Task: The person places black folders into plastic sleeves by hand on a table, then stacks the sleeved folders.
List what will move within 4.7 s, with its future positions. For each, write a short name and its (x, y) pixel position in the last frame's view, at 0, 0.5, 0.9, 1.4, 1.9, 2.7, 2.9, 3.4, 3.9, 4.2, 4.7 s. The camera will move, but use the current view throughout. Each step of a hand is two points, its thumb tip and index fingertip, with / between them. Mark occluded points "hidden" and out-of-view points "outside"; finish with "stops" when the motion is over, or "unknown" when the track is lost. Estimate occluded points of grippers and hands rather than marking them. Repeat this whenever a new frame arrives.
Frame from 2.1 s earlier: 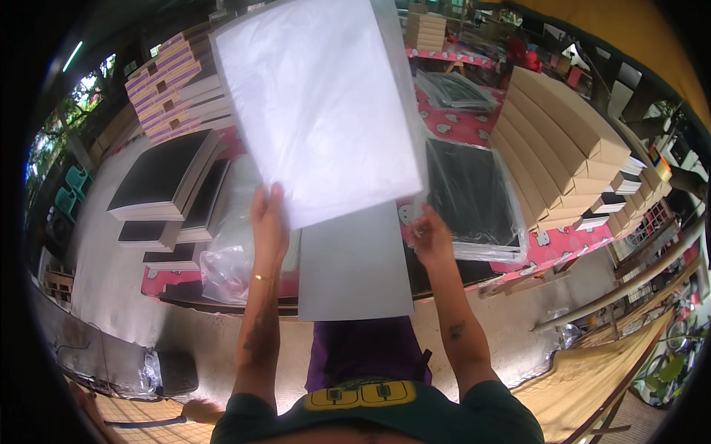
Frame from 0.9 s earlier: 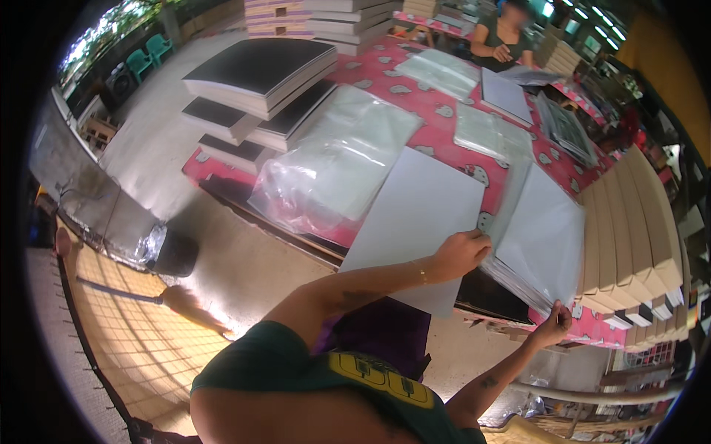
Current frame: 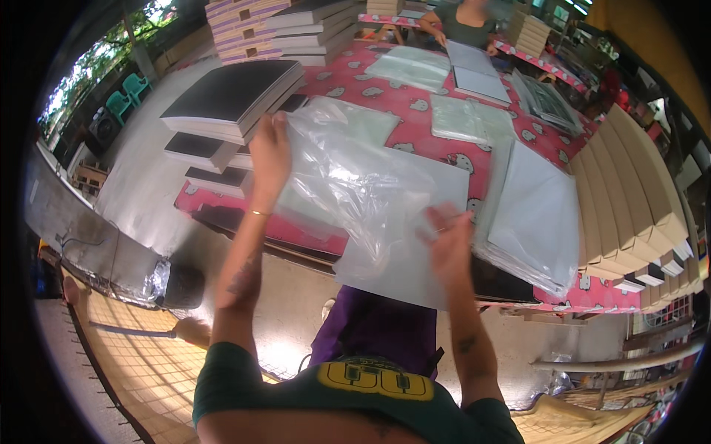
black-and-white folder sheet: (409, 228) (409, 228) (409, 228) (409, 228) (409, 228) (406, 229) (413, 232) (416, 234) (436, 138) (441, 123) (436, 123)
clear plastic sleeve: (350, 183) (397, 241) (399, 254) (417, 253) (405, 294) (393, 304) (395, 309) (401, 316) (436, 142) (440, 127) (436, 125)
left hand: (281, 115)/(280, 123) (401, 229)/(396, 207) (363, 230)/(371, 226) (363, 245)/(356, 244) (373, 256)/(384, 267) (336, 284)/(339, 264) (340, 297)/(346, 284) (339, 299)/(340, 299) (322, 142)/(335, 131) (345, 184)/(352, 183) (345, 184)/(348, 181)
right hand: (455, 213)/(445, 211) (437, 239)/(433, 227) (458, 259)/(450, 255) (466, 262)/(472, 260) (470, 323)/(455, 315) (449, 319)/(455, 298) (455, 324)/(459, 305) (466, 324)/(469, 314) (546, 181)/(534, 165) (476, 213)/(472, 208) (479, 200)/(475, 197)

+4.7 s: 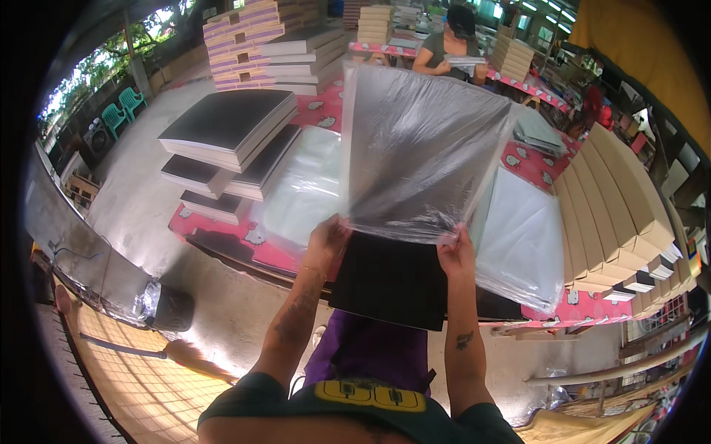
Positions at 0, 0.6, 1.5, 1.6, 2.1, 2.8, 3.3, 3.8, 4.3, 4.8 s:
black-and-white folder sheet: (420, 153) (495, 139) (519, 232) stops
clear plastic sleeve: (420, 155) (495, 141) (516, 232) stops
clear plastic sleeve: hidden hidden hidden hidden (398, 229) (480, 263) (427, 247) (411, 280) (413, 270) (437, 302)
clear plastic sleeve: hidden hidden hidden hidden (331, 214) (294, 175) (345, 180) stops
left hand: (334, 214)/(337, 211) (441, 161)/(439, 155) (399, 254)/(397, 253) (375, 248)/(373, 243) (381, 225)/(382, 220) (232, 178)/(240, 176) (397, 248)/(400, 250) (346, 254)/(350, 252) (341, 238)/(343, 244) (378, 299)/(369, 307)
right hand: (463, 225)/(459, 222) (536, 242)/(533, 232) (520, 264)/(533, 258) (524, 263)/(537, 257) (383, 260)/(387, 240) (570, 286)/(567, 273) (421, 257)/(421, 248) (453, 289)/(443, 268) (479, 288)/(481, 286) (487, 307)/(469, 302)

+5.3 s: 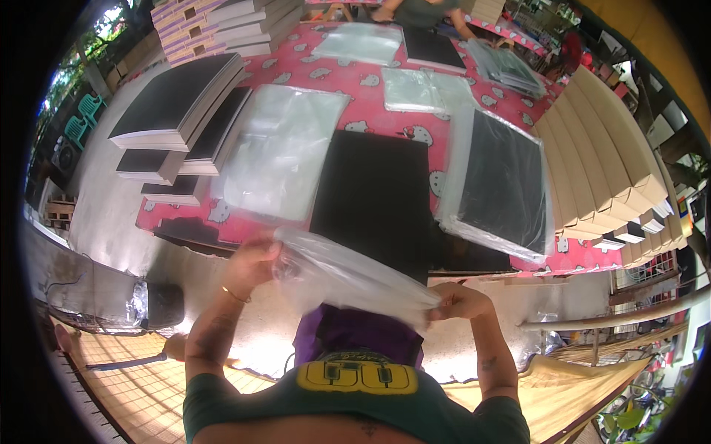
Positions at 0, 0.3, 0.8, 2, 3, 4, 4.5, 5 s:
black-and-white folder sheet: (372, 209) (372, 209) (359, 211) (370, 104) (510, 110) (508, 170) stops
clear plastic sleeve: (350, 277) (359, 298) (354, 300) (371, 111) (506, 113) (507, 173) stops
clear plastic sleeve: (280, 153) (280, 153) (280, 153) (280, 153) (280, 153) (328, 200) (374, 210) (405, 290)
left hand: (283, 265)/(305, 260) (295, 287)/(301, 265) (286, 280)/(289, 262) (302, 178)/(301, 170) (442, 170)/(444, 168) (334, 167)/(332, 158) (324, 173)/(322, 168) (350, 250)/(364, 244)
right hand: (443, 311)/(423, 304) (429, 310)/(430, 292) (418, 308)/(418, 290) (433, 186)/(429, 184) (552, 185)/(555, 180) (354, 212)/(351, 193) (408, 222)/(407, 210) (396, 259)/(381, 253)

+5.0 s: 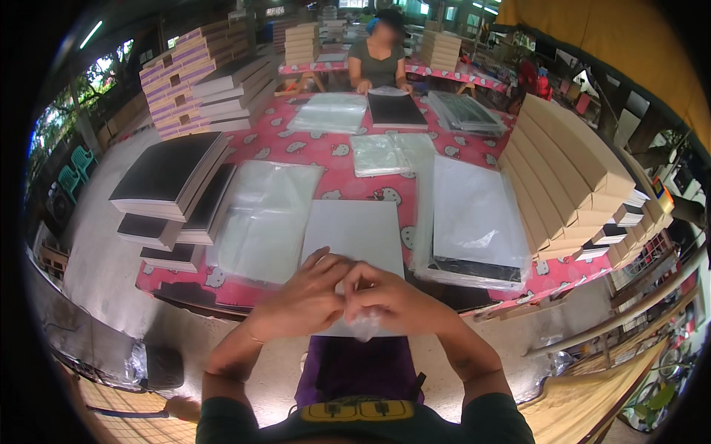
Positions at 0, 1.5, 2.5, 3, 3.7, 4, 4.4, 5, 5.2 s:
clear plastic sleeve: (362, 316) (324, 308) (338, 322) (342, 332) (343, 348) (304, 238) (343, 198) (298, 140) (351, 144)
black-and-white folder sheet: (353, 246) (353, 246) (353, 246) (353, 246) (334, 276) (321, 230) (343, 194) (301, 140) (351, 140)
left hand: (330, 300)/(342, 295) (282, 313)/(300, 314) (294, 332)/(314, 324) (292, 339)/(298, 328) (285, 345)/(285, 334) (214, 242)/(231, 217) (287, 255)/(290, 247) (264, 192)/(262, 176) (317, 202)/(318, 196)
right hand: (371, 305)/(356, 301) (423, 288)/(402, 282) (435, 314)/(420, 317) (432, 350)/(414, 338) (426, 345)/(428, 336) (469, 221)/(454, 188) (408, 244)/(403, 239) (443, 234)/(432, 223) (474, 206)/(469, 201)

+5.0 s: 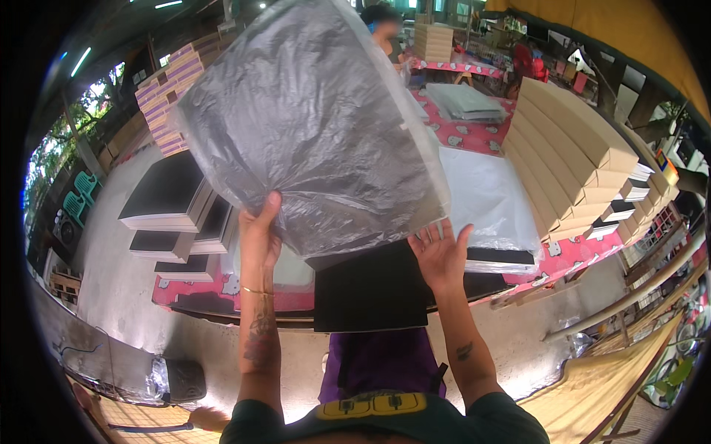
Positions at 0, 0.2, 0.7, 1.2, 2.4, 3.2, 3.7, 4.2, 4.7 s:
clear plastic sleeve: (311, 139) (358, 137) (486, 195) (481, 205) stops
black-and-white folder sheet: (313, 139) (360, 134) (487, 194) (482, 203) stops
clear plastic sleeve: hidden hidden hidden hidden (320, 252) (430, 266) (394, 276) (382, 286) (373, 283)
clear plastic sleeve: hidden hidden hidden hidden (287, 247) (201, 180) (279, 223) stops
left hand: (280, 193)/(276, 178) (334, 199)/(333, 193) (442, 227)/(446, 218) (382, 263)/(384, 256) (323, 271)/(319, 273) (253, 254)/(251, 252) (367, 259)/(365, 268) (326, 289)/(335, 279) (314, 279)/(308, 278)
right hand: (458, 222)/(447, 212) (487, 193)/(482, 188) (545, 225)/(545, 220) (503, 254)/(515, 244) (354, 277)/(345, 276) (487, 239)/(480, 242) (401, 280)/(406, 283) (432, 285)/(424, 260) (443, 293)/(449, 284)

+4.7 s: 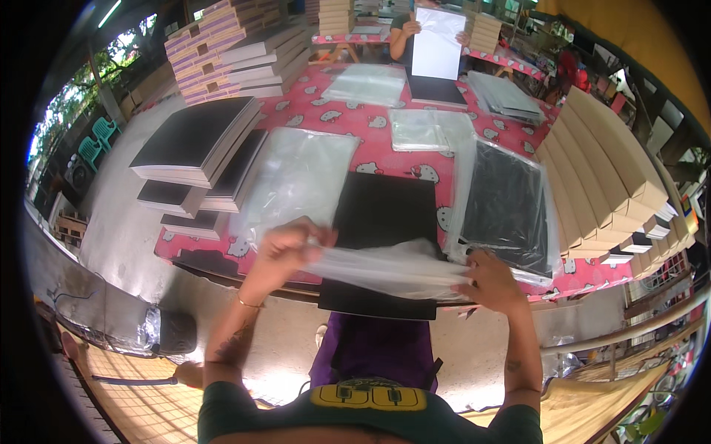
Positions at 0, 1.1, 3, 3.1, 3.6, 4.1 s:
black-and-white folder sheet: (383, 231) (383, 231) (379, 170) (383, 162) (459, 164) (513, 209)
clear plastic sleeve: (387, 270) (379, 325) (384, 178) (388, 169) (461, 171) (512, 212)
left hand: (325, 259)/(319, 255) (318, 332)/(330, 328) (270, 217)/(277, 203) (303, 241)/(309, 234) (391, 208)/(395, 208) (433, 243)/(437, 243)
right hand: (455, 291)/(462, 282) (427, 356)/(413, 351) (470, 219)/(463, 205) (446, 247)/(439, 244) (514, 236)/(510, 232) (552, 264)/(550, 260)

